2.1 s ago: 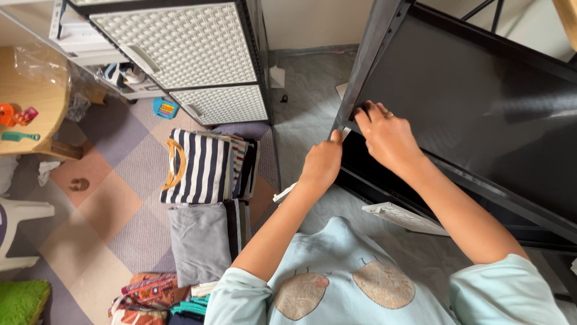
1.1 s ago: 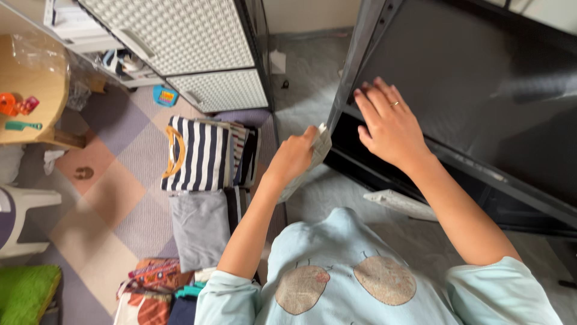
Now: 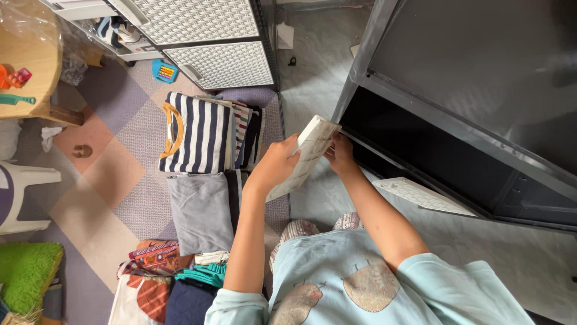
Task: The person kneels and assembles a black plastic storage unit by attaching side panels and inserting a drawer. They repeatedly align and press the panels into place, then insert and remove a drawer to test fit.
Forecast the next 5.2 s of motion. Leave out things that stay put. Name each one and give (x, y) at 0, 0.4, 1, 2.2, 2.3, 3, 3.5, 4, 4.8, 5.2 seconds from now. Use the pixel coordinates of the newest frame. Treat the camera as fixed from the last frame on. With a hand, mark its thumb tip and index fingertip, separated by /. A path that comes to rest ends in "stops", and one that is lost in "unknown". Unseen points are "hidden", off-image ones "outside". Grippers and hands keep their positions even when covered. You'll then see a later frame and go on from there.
white plastic door panel: (305, 157) (304, 144) (307, 192) outside outside outside outside outside outside hidden
white plastic door panel: hidden hidden hidden (309, 138) (309, 138) (309, 138) (309, 138) (309, 138) (309, 138) (336, 161)
left hand: (301, 150)/(303, 137) (297, 149)/(301, 132) (270, 180)/(272, 164) outside outside outside outside outside (409, 189)/(412, 178) (364, 168)/(367, 149)
right hand: (334, 130)/(329, 129) (338, 122)/(332, 120) (355, 181)/(351, 168) outside outside outside outside outside (455, 202)/(449, 197) (402, 157)/(408, 137)

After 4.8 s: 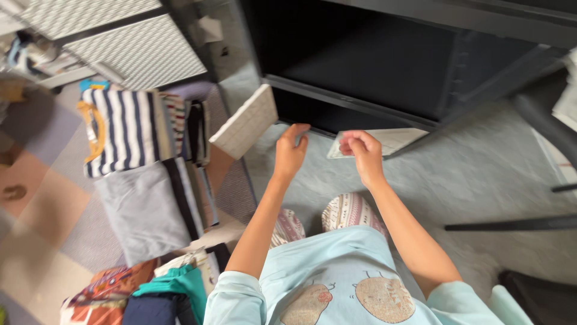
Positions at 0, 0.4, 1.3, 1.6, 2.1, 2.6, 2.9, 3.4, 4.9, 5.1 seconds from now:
white plastic door panel: (244, 122) (265, 139) (278, 145) (277, 129) (256, 139) (218, 80) stops
black plastic shelf section with side panels: (505, 9) (505, 9) (505, 9) (505, 9) (505, 9) (505, 9) (505, 9) outside outside outside
left hand: (305, 135)/(307, 125) (277, 132)/(273, 112) (286, 133)/(287, 112) (283, 128)/(284, 110) (296, 102)/(283, 90) (290, 100)/(278, 81) (284, 61)/(261, 23) (276, 30)/outside (276, 31)/outside (274, 30)/outside
right hand: (352, 139)/(346, 136) (306, 113)/(302, 92) (308, 106)/(297, 92) (296, 110)/(297, 94) (276, 87)/(283, 80) (279, 80)/(284, 77) (276, 43)/(267, 39) (280, 29)/outside (297, 25)/(289, 1) (287, 18)/outside

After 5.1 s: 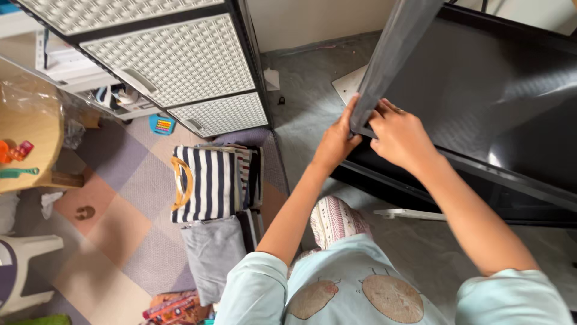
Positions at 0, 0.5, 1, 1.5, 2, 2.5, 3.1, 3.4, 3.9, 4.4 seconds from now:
black plastic shelf section with side panels: (482, 99) (509, 111) (515, 128) (563, 127) (575, 144) (562, 155) (508, 147) (483, 119) (434, 81) (442, 92)
left hand: (357, 139)/(353, 94) (350, 148)/(344, 114) (340, 136)/(357, 158) (353, 131)/(367, 138) (344, 150)/(361, 163) (349, 143)/(364, 158) (331, 138)/(348, 160) (329, 133)/(355, 148) (424, 145)/(413, 152) (402, 157)/(405, 161)
right hand: (375, 140)/(371, 113) (397, 138)/(397, 135) (389, 151)/(364, 160) (416, 151)/(394, 141) (434, 151)/(414, 135) (410, 194)/(394, 185) (392, 174)/(385, 175) (479, 197)/(473, 194) (523, 205)/(500, 202) (513, 190)/(507, 185)

